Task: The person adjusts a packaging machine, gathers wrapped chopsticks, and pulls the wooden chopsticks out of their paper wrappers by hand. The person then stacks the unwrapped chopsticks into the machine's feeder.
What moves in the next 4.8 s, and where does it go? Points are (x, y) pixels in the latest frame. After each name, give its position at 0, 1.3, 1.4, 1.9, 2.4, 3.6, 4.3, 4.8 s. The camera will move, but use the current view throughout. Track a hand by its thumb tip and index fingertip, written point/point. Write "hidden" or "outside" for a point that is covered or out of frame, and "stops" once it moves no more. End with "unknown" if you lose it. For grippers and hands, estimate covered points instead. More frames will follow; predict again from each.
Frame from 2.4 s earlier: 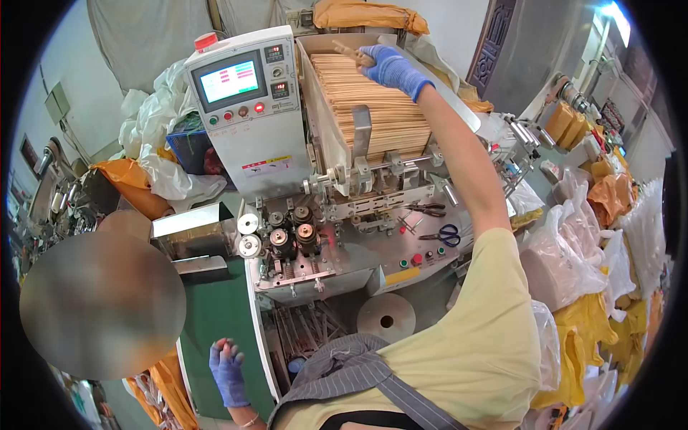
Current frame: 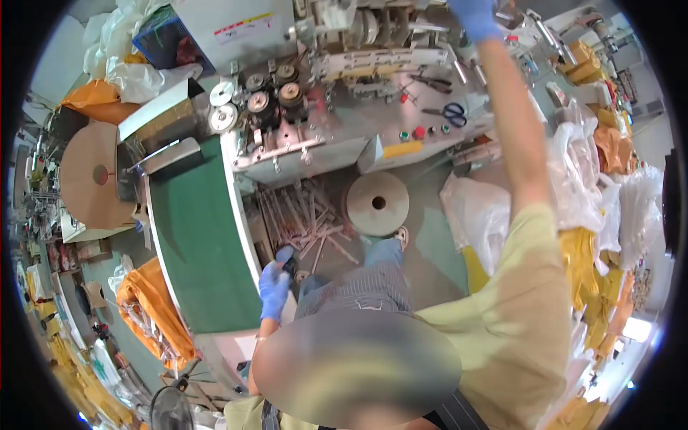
metal tool with red ball handle: (404, 98) (404, 98) (404, 98) (404, 98) (404, 93) (373, 65) stops
metal hex key: hidden (424, 88) (424, 88) (408, 84) (382, 80) hidden hidden hidden
left hand: (297, 260)/(294, 249) (362, 73)/(362, 70) (359, 71)/(361, 69) (360, 63)/(359, 62) (359, 59)/(365, 54) (347, 63)/(356, 56) (352, 65)/(361, 58) (355, 133)/(371, 132)
right hand: outside (473, 23)/(475, 17) (470, 14)/(470, 10) (417, 90)/(422, 85) (407, 75)/(404, 82) (481, 22)/(486, 17) (362, 73)/(363, 63) (424, 202)/(448, 203)

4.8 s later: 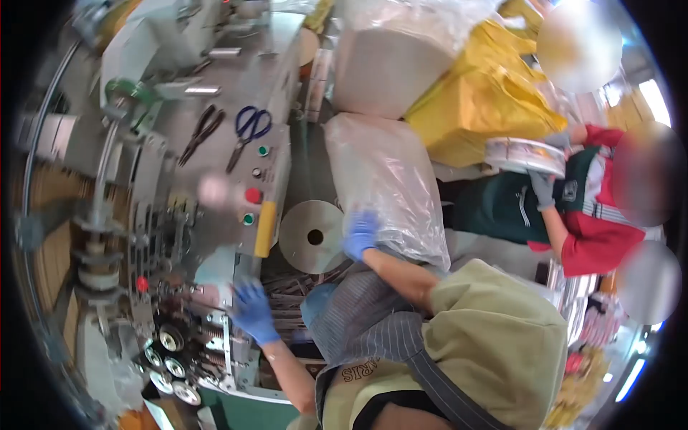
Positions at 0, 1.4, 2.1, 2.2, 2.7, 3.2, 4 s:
translucent white plastic bag: (387, 183) (434, 182) (389, 29) (389, 29) (389, 29) hidden hidden
left hand: (228, 304)/(231, 283) (284, 262)/(300, 249) (336, 49)/(334, 47) (341, 12)/(338, 7) unknown
right hand: (342, 235)/(359, 205) (473, 197)/(476, 198) (329, 40)/(328, 37) outside unknown

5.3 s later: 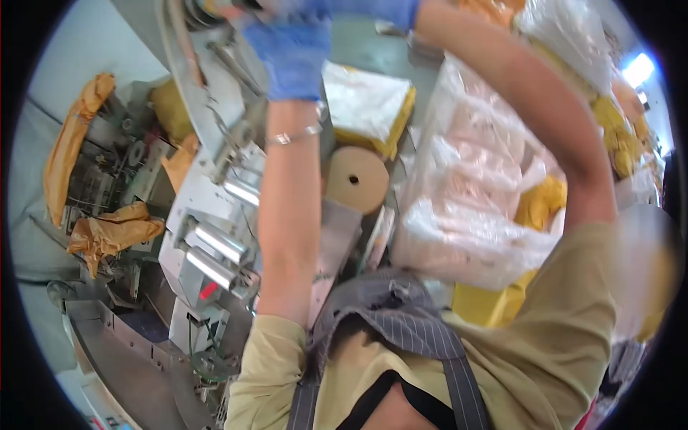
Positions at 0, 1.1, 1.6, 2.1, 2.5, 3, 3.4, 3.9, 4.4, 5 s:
thick silver locking collar: hidden outside outside outside outside outside outside (328, 235) stops
flat metal spacer ring: hidden outside outside outside outside outside outside (333, 303) (315, 298) (299, 293)
nearly empty wrapper paper roll: hidden outside outside outside outside outside outside outside outside (124, 188)

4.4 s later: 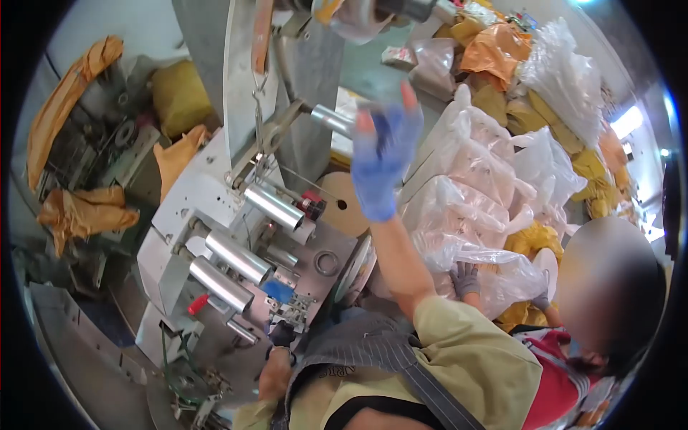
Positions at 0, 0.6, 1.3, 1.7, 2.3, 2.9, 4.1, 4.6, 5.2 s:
flat metal spacer ring: (307, 322) (286, 314) (286, 314) (286, 314) hidden hidden hidden hidden hidden
nearly empty wrapper paper roll: (349, 15) (303, 100) hidden hidden hidden hidden hidden hidden hidden
left hand: (280, 331)/(273, 329) (293, 382)/(284, 381) outside (320, 428)/(321, 425) outside outside outside stops
right hand: (362, 123)/(391, 96) (292, 172)/(299, 133) (144, 310)/(132, 301) (280, 393)/(285, 391) (293, 428)/(292, 424) outside outside outside (309, 418)/(304, 414)

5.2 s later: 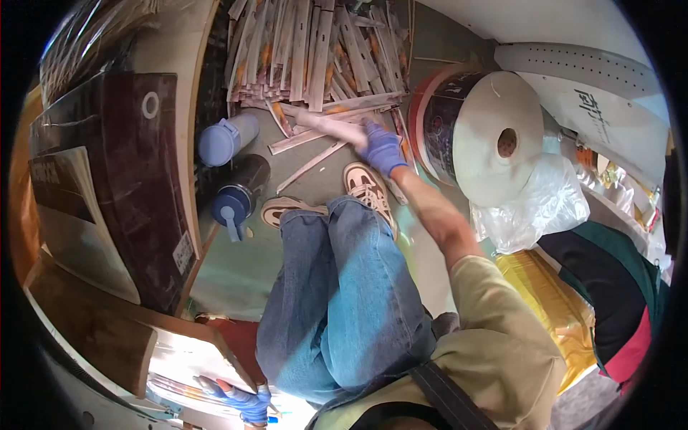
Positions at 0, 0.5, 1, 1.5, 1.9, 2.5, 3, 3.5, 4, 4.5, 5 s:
bunch of paper-wrapped chopsticks: (335, 128) (338, 126) (370, 128) hidden outside outside outside outside outside outside outside
left hand: (263, 384)/(215, 380) (261, 383)/(216, 379) (261, 399)/(217, 398) unknown
right hand: (363, 138)/(368, 120) (354, 119)/(352, 111) (433, 161)/(423, 141) unknown

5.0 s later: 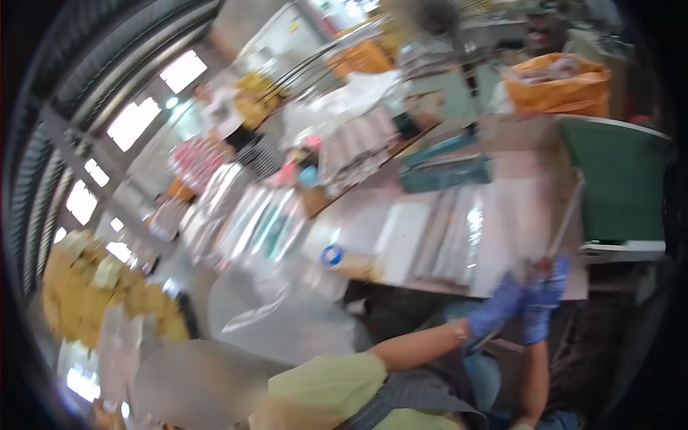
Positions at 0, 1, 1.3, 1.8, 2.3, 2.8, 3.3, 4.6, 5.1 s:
bunch of paper-wrapped chopsticks: (534, 263) (548, 297) (535, 285) (523, 278) (536, 280) (546, 271) (576, 294) (540, 294) (535, 286)
single pair of wooden chopsticks: hidden hidden hidden (573, 260) (578, 280) (608, 318) hidden hidden hidden
left hand: (532, 280)/(533, 271) (545, 313)/(529, 325) (523, 320)/(525, 314) (529, 302)/(531, 295) (533, 317)/(538, 299) (543, 311)/(544, 298) (542, 332)/(547, 315) (530, 312)/(535, 314) (517, 308)/(515, 317)
right hand: (541, 268)/(549, 260) (634, 280)/(634, 265) (618, 267)/(619, 268) (546, 283)/(551, 281) (593, 265)/(590, 270) (650, 287)/(649, 281) (611, 277)/(611, 278) (618, 262)/(607, 262) (613, 266)/(605, 265)

